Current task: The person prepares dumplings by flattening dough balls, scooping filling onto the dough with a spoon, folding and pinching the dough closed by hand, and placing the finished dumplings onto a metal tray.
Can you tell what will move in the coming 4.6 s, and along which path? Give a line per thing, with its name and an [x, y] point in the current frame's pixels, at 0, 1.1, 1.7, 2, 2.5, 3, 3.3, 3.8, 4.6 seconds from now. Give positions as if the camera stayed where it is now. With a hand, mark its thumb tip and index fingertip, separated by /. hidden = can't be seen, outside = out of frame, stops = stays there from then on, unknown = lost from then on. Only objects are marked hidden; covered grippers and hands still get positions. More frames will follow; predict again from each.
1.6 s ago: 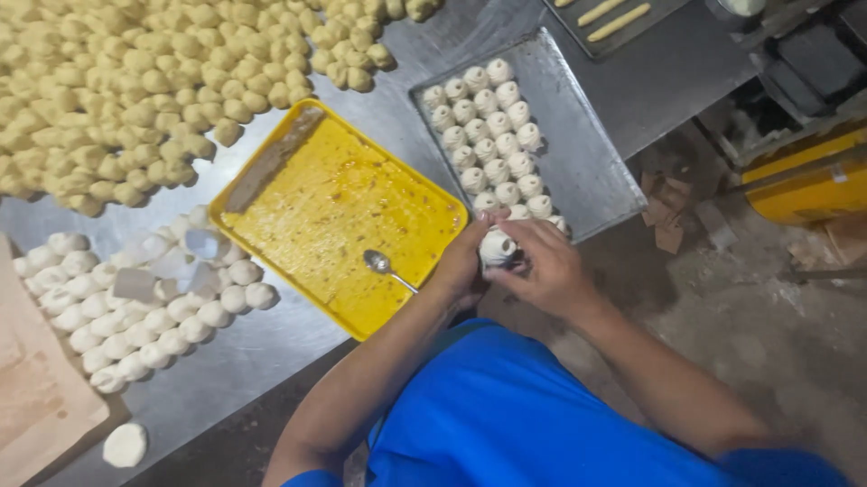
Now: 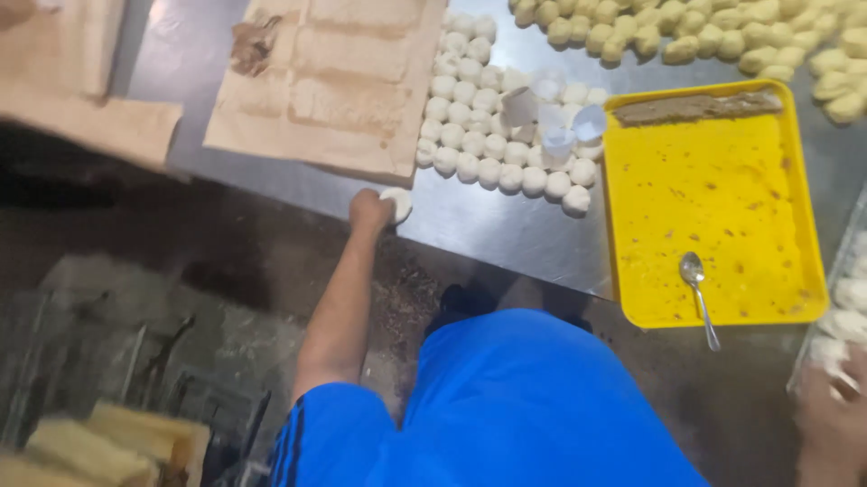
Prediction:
pleated white dumpling: [829, 360] outside stops
white dough wrapper / dumpling: [396, 204] [646, 178] [845, 61] [659, 104] [484, 80] [429, 98] [430, 128] [432, 149] [539, 123]
metal spoon: [699, 291] [699, 291] [687, 274] [657, 249] [626, 116] [617, 121] [637, 128] [618, 137] [624, 162]
left hand: [386, 203]/[374, 202] [559, 230]/[575, 224] [580, 200]/[579, 203] [507, 217]/[507, 211] [444, 221]/[443, 203] [432, 216]/[434, 204] [427, 219]/[428, 210] [421, 222]/[427, 219] [503, 170]/[517, 168]
right hand: [792, 369]/[823, 359] [573, 241]/[574, 231] [697, 296]/[705, 297] [682, 263]/[684, 262] [640, 143]/[636, 121] [629, 142]/[627, 133] [653, 154]/[646, 137] [633, 151]/[629, 143] [656, 187]/[645, 175]

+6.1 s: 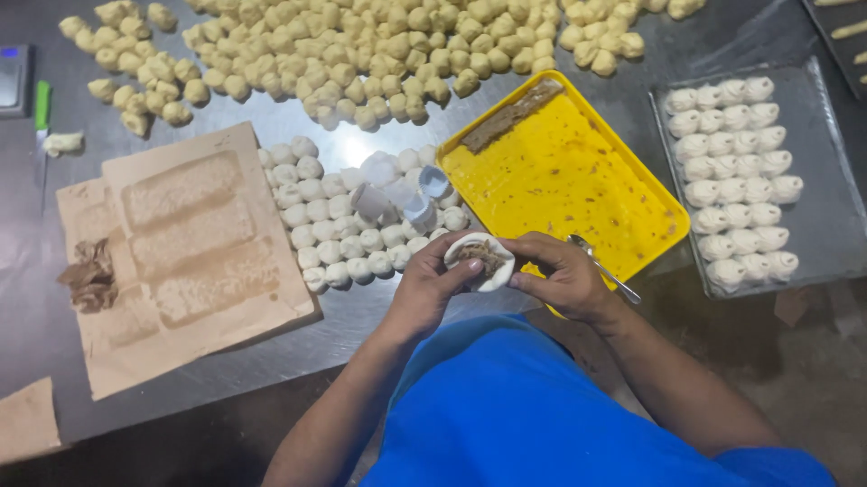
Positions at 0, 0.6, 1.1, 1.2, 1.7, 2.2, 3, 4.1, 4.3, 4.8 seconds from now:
white dough wrapper / dumpling: [480, 261] [463, 260] [455, 259] [444, 250] [448, 245] [441, 251] [433, 244] [414, 271] [403, 274] [402, 296]
left hand: [479, 262]/[484, 236] [457, 273]/[457, 238] [448, 261]/[421, 202] [436, 262]/[402, 201] [439, 258]/[421, 203] [428, 255]/[403, 203] [421, 248]/[400, 215] [382, 301]/[388, 261] [381, 286]/[389, 262] [393, 314]/[382, 279]
right hand: [513, 283]/[499, 246] [486, 271]/[470, 237] [471, 263]/[457, 234] [470, 260]/[461, 238] [468, 256]/[459, 237] [466, 253]/[458, 239] [457, 252]/[450, 239] [427, 274]/[422, 249] [421, 282]/[412, 265] [425, 295]/[417, 277]

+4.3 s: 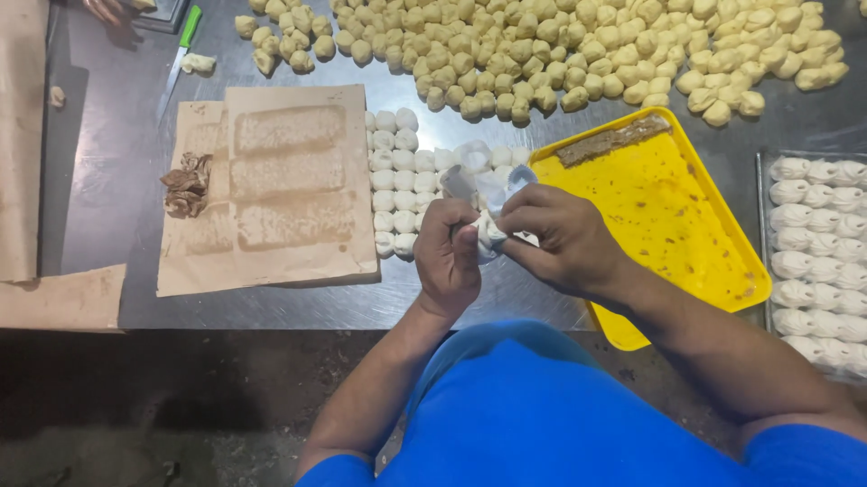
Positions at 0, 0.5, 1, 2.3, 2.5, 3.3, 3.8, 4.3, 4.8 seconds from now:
white dough wrapper / dumpling: [486, 231] [486, 246] [479, 253] [465, 267] [471, 256] [471, 248] [458, 236] [543, 265] [631, 292]
left hand: [470, 231]/[473, 221] [479, 253]/[469, 228] [467, 244]/[472, 232] [445, 282]/[456, 242] [460, 287]/[452, 232] [479, 296]/[457, 218] [453, 305]/[445, 219] [471, 238]/[467, 228] [453, 153]/[445, 147]
right hand: [500, 244]/[496, 226] [504, 253]/[501, 233] [502, 260]/[497, 235] [489, 269]/[482, 245] [491, 259]/[486, 250] [493, 247]/[492, 235] [483, 243]/[479, 223] [563, 278]/[562, 265] [646, 300]/[646, 289]

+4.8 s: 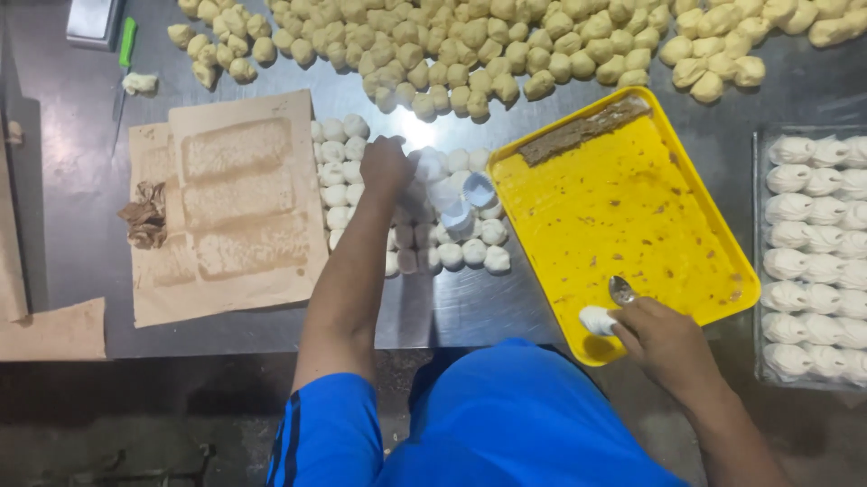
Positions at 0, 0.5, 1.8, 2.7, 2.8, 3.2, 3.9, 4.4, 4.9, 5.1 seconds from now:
white dough wrapper / dumpling: [596, 321] [555, 306] [443, 316] [766, 350] [810, 360] outside outside stops
yellow plastic tray: [623, 223] [623, 223] [623, 223] [623, 223] [623, 223] [623, 223] [623, 223] [604, 209] [628, 222] [636, 220]
white paper cup liner: [425, 165] [405, 260] [430, 336] [782, 375] [833, 385] hidden hidden hidden hidden hidden
left hand: [412, 153]/[403, 145] [390, 253]/[385, 258] [434, 296]/[453, 294] [782, 306]/[804, 322] [792, 307]/[807, 317] [698, 287]/[692, 284] [491, 307]/[485, 297] [489, 287]/[495, 280] [535, 262]/[538, 250] [472, 257]/[473, 239]
right hand: [612, 329]/[613, 316] [571, 313]/[570, 301] [447, 319]/[449, 306] [844, 406]/outside [832, 386]/outside outside outside [592, 357]/[582, 362] [575, 349]/[569, 354] [566, 365]/[564, 375]

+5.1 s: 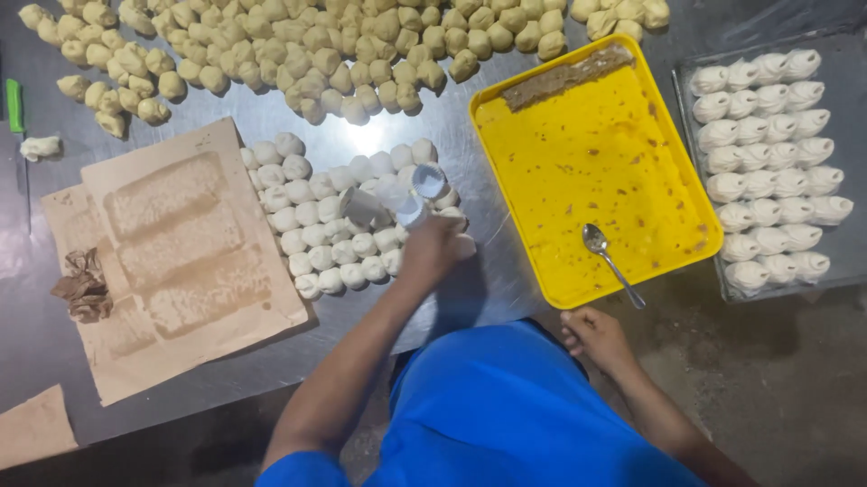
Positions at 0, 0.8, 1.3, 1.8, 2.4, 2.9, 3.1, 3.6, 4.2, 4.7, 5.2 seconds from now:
yellow plastic tray: [595, 170] [612, 150] stops
metal tray of dumplings: [783, 165] [783, 165] [783, 165] [783, 165] [783, 165] [783, 165] [786, 141] [799, 134] stops
white dough piece: [465, 246] [441, 243] [452, 250] [455, 274] [452, 275] [452, 275] [452, 275] [452, 275] [452, 275] hidden hidden
white dough piece: [444, 231] [421, 236] [415, 238] [349, 331] [343, 318] [359, 327] [370, 331] [374, 331] [392, 301] hidden hidden
left hand: [460, 241]/[456, 223] [443, 240]/[441, 227] [433, 263]/[437, 247] [345, 338]/[339, 317] [347, 319]/[340, 299] [371, 322]/[362, 300] [386, 324]/[376, 300] [382, 331]/[373, 312] [389, 295]/[378, 283] [388, 287]/[344, 261] [403, 294]/[356, 261]
right hand: [565, 316]/[566, 326] [455, 242]/[457, 227] [465, 259]/[470, 247] [468, 289]/[475, 267] [771, 283]/[800, 275] [779, 258]/[820, 248] [779, 255]/[818, 246] [787, 211]/[834, 194] [591, 240]/[595, 219] [421, 266]/[443, 211] [424, 271]/[442, 217]

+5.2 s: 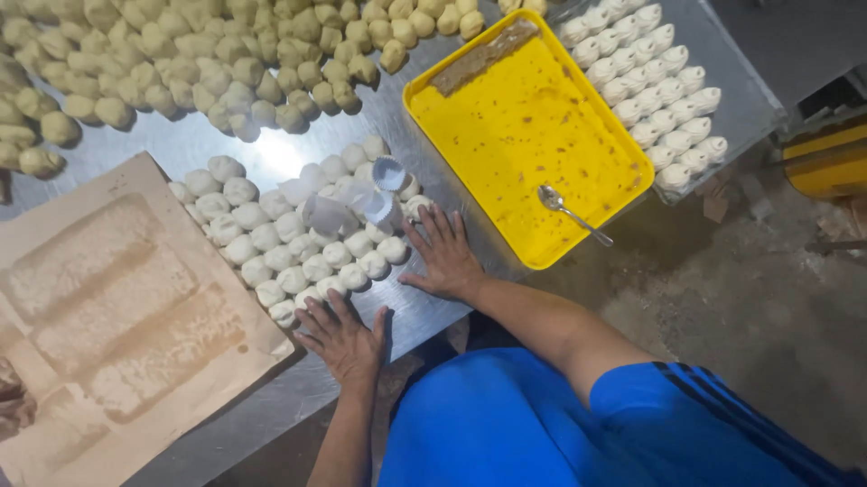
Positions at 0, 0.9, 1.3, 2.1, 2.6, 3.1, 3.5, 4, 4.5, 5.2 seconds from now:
bluish paper cup liner: [389, 173] [389, 173] [389, 173] [401, 240] [356, 243] stops
bluish paper cup liner: [381, 208] [381, 208] [381, 208] [316, 272] [300, 277] stops
white paper cup liner: [359, 195] [359, 195] [359, 195] [359, 195] [338, 215] [318, 233] stops
white dough piece: hidden [437, 273] [394, 303] stops
white dough piece: hidden [354, 342] [329, 361] [323, 356] stops
white dough piece: [417, 208] [417, 208] [417, 208] [423, 205] [427, 202] [433, 191] [441, 190] [488, 241] [469, 260] hidden
white dough piece: hidden hidden hidden hidden [408, 207] [408, 207] [412, 197] [415, 201] [355, 320] hidden
left hand: [386, 310]/[328, 288] [354, 358]/[337, 340] [328, 383]/[313, 362] [348, 292]/[335, 268] [407, 215]/[399, 192] [359, 224]/[343, 206] [426, 196]/[421, 185] [429, 197]/[424, 191] [371, 333]/[360, 322] [389, 307]/[341, 284]
right hand: [402, 281]/[408, 222] [436, 287]/[440, 278] [408, 297]/[404, 279] [411, 231]/[411, 220] [435, 206]/[442, 185] [436, 201]/[438, 184] [445, 199]/[452, 187] [498, 246]/[492, 232] [473, 268]/[466, 250] [416, 284]/[417, 230]

